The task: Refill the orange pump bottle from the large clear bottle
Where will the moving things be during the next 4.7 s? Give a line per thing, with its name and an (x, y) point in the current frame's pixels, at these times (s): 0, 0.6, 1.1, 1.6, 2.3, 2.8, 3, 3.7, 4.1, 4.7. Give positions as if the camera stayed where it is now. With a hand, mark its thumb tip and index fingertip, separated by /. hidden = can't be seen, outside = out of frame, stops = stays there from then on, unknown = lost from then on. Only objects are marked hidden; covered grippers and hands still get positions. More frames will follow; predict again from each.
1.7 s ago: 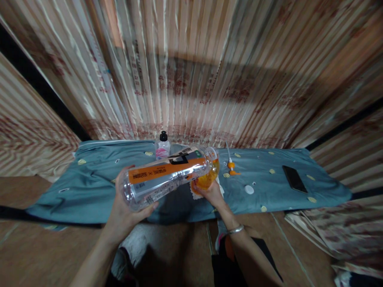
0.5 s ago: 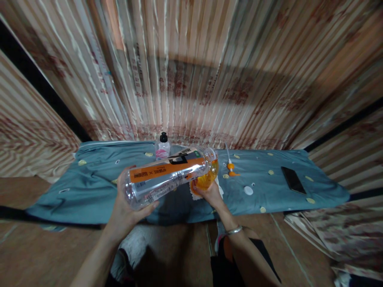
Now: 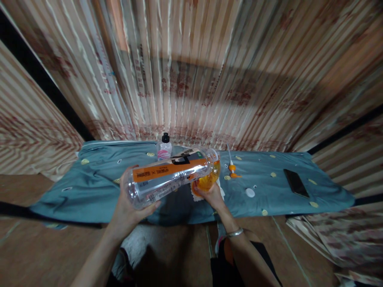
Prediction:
left hand: (160, 197)/(138, 168) (159, 198)/(137, 168) (159, 199)/(135, 167) (160, 198)/(139, 168) (158, 199)/(137, 168) (158, 199)/(137, 170) (158, 199)/(136, 170) (157, 197)/(129, 162) (157, 197)/(130, 164) (158, 198)/(134, 168)

